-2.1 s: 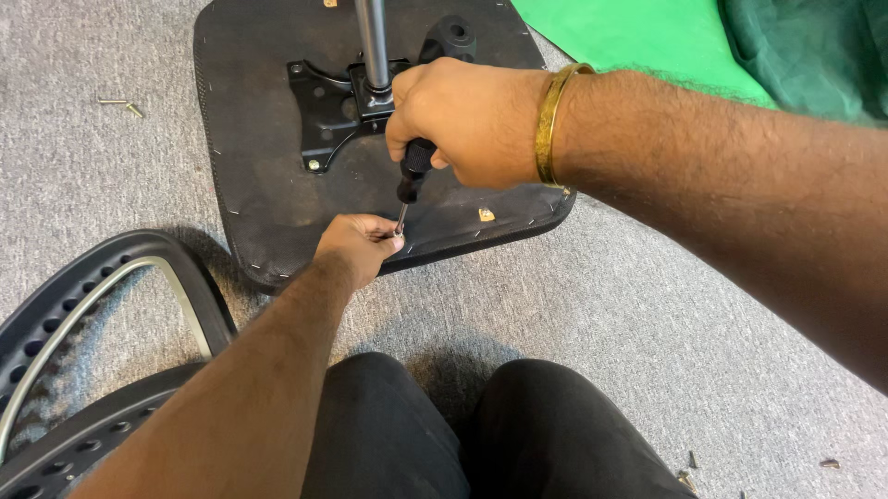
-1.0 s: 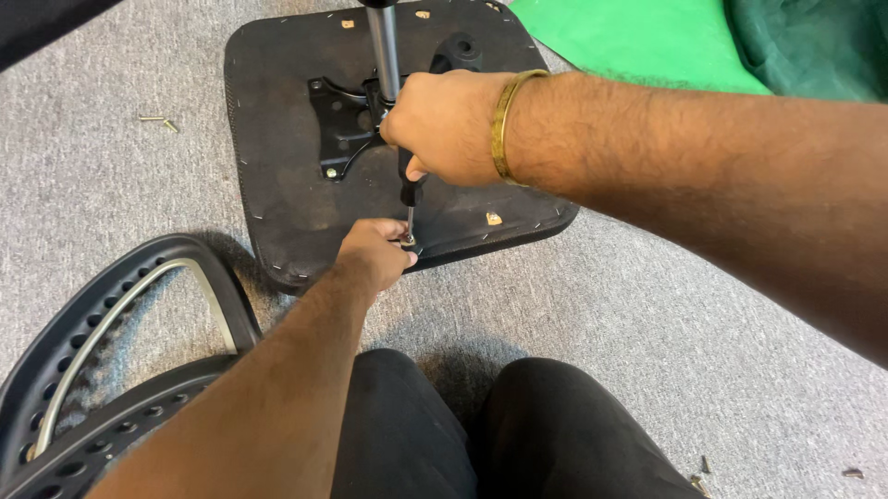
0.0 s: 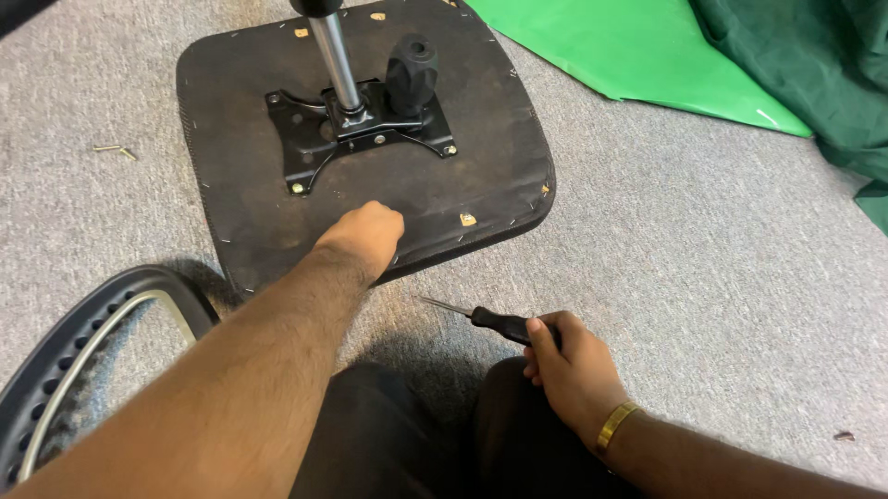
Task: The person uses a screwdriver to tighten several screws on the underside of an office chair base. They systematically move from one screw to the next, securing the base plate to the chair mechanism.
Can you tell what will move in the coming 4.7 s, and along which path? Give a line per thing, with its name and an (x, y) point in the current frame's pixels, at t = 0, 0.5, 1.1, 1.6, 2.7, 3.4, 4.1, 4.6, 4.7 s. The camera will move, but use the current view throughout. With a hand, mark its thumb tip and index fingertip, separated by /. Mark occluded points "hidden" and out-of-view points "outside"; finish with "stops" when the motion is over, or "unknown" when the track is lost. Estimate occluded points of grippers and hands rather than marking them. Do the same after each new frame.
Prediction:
black-handled screwdriver: (488, 319) (487, 318) (492, 264) (478, 277) stops
left hand: (375, 246)/(382, 242) (386, 248)/(397, 241) (388, 245)/(396, 239) (407, 230)/(407, 232) (393, 250)/(404, 235) (398, 235)/(402, 229) (397, 238)/(401, 231) (395, 258)/(413, 250) (407, 246)/(406, 232)
right hand: (531, 323)/(532, 333) (526, 327)/(531, 330) (529, 281)/(533, 278) (495, 308)/(513, 293) stops

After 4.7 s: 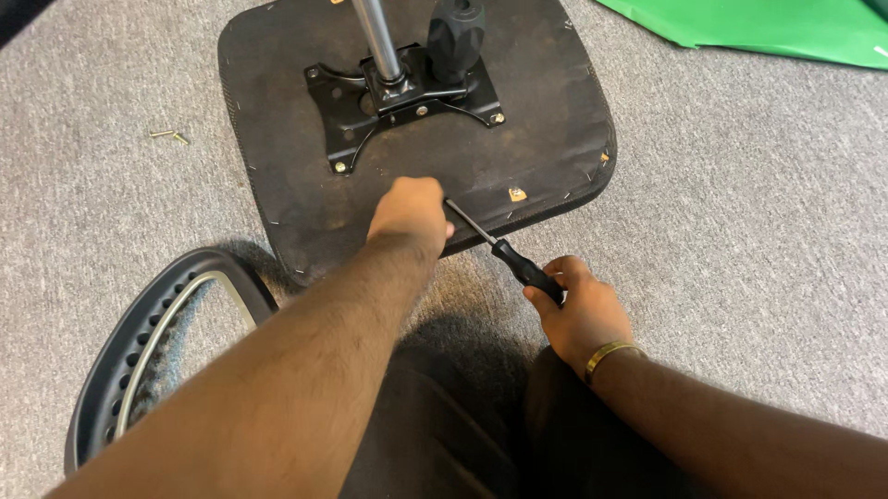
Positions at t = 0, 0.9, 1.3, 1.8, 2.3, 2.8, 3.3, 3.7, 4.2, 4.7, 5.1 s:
black-handled screwdriver: (508, 255) (508, 257) (510, 259) (507, 257) (507, 256) (492, 235) (497, 217) (500, 202) (500, 199) (506, 199) (493, 200)
left hand: (435, 227)/(435, 211) (432, 238)/(440, 232) (439, 220)/(444, 226) (427, 225)/(425, 229) (436, 223)/(413, 220) (414, 220)/(423, 212) (406, 231)/(411, 231) (408, 229)/(411, 227) (403, 240)/(419, 233) (400, 224)/(414, 217) (401, 230)/(422, 221)
right hand: (529, 291)/(549, 274) (532, 295)/(550, 277) (531, 297)/(551, 280) (530, 295)/(550, 278) (529, 293)/(548, 276) (516, 266)/(527, 244) (502, 238)/(529, 224) (498, 215)/(518, 202) (501, 216)/(521, 201) (507, 218)/(524, 195) (498, 218)/(510, 198)

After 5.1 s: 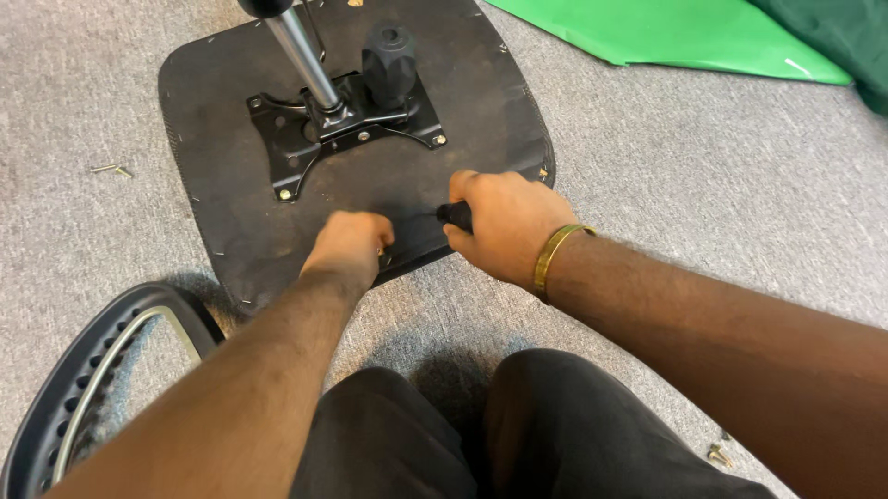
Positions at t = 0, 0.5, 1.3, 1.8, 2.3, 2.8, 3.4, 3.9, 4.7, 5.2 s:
black-handled screwdriver: (448, 213) (453, 213) (449, 212) (455, 207) (458, 204) (451, 203) (441, 212) (451, 226) (411, 249) (414, 244)
left hand: (368, 248)/(389, 238) (379, 258)/(406, 237) (404, 236)/(405, 234) (391, 251)/(408, 234) (390, 257)/(398, 232) (375, 248)/(380, 237) (379, 248)/(383, 243) (353, 319)/(304, 237) (359, 320)/(314, 237) (360, 320)/(316, 238)
right hand: (454, 230)/(465, 211) (457, 229)/(465, 207) (451, 230)/(463, 200) (459, 225)/(473, 208) (465, 222)/(482, 205) (457, 221)/(472, 200) (446, 228)/(458, 207) (473, 246)/(481, 226) (413, 255)/(449, 272) (419, 250)/(454, 269)

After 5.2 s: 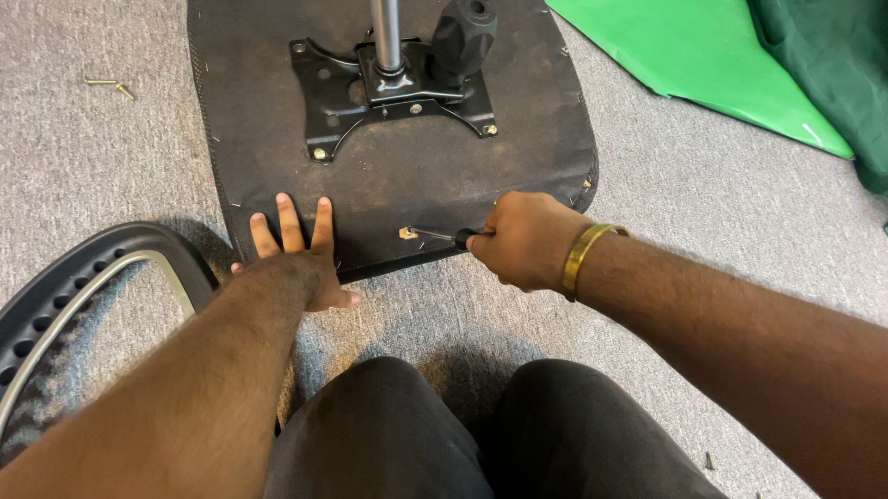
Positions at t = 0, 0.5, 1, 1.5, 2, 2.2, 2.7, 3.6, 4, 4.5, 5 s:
black-handled screwdriver: (465, 238) (420, 216) (434, 195) (429, 189) (434, 186) (441, 191) (428, 190) (436, 181) (437, 182) (443, 182) (428, 198)
right hand: (471, 246)/(500, 272) (440, 205)/(451, 164) (444, 187)/(456, 162) (438, 167)/(466, 132) (434, 165)/(430, 148) (474, 188)/(462, 153) (442, 183)/(428, 153) (450, 144)/(478, 143) (451, 162)/(435, 135) (457, 153)/(462, 139) (441, 182)/(495, 183)

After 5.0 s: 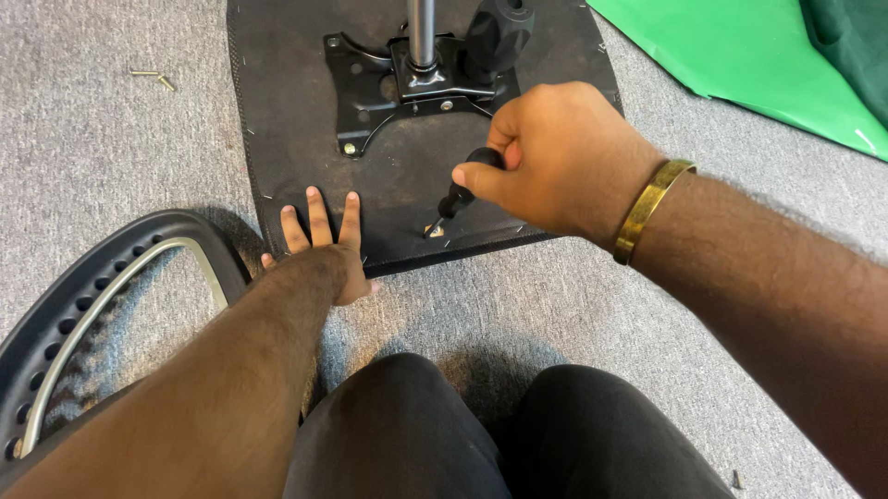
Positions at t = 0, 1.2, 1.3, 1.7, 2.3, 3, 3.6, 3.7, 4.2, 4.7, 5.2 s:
black-handled screwdriver: (457, 198) (493, 221) (492, 222) (476, 213) (464, 185) (454, 182) (458, 182) (458, 182) (461, 187) (474, 228) (494, 251)
right hand: (470, 182)/(524, 184) (518, 228)/(519, 229) (517, 227)/(519, 231) (501, 235)/(488, 187) (464, 181)/(465, 148) (471, 146)/(464, 121) (493, 151)/(478, 121) (483, 154)/(482, 138) (485, 172)/(484, 143) (528, 244)/(510, 242) (515, 277)/(520, 249)

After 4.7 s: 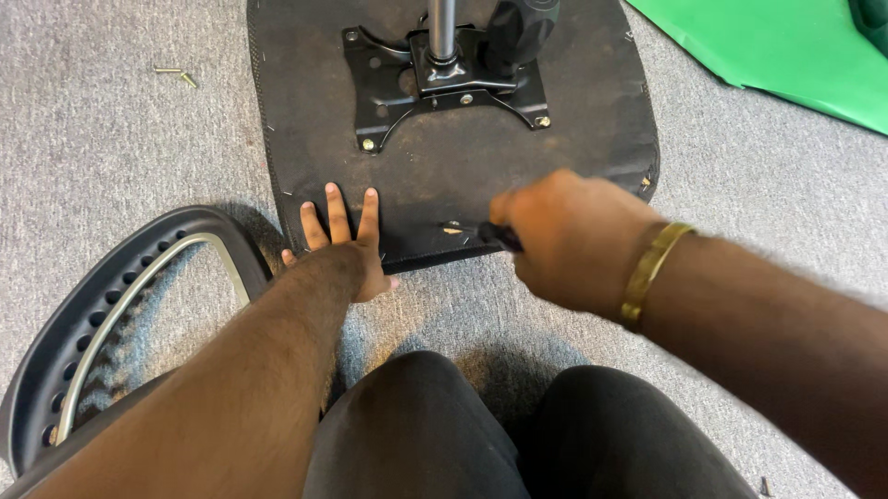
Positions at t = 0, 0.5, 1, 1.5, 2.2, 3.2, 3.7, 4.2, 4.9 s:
black-handled screwdriver: (491, 233) (512, 256) (531, 215) (516, 222) (499, 223) (475, 202) (489, 193) (474, 193) (471, 183)
right hand: (547, 249)/(529, 246) (534, 283)/(539, 254) (560, 234)/(581, 248) (535, 224)/(568, 259) (516, 223)/(556, 247) (477, 183)/(523, 177) (476, 169)/(509, 175) (480, 170)/(520, 164) (483, 170)/(490, 140)

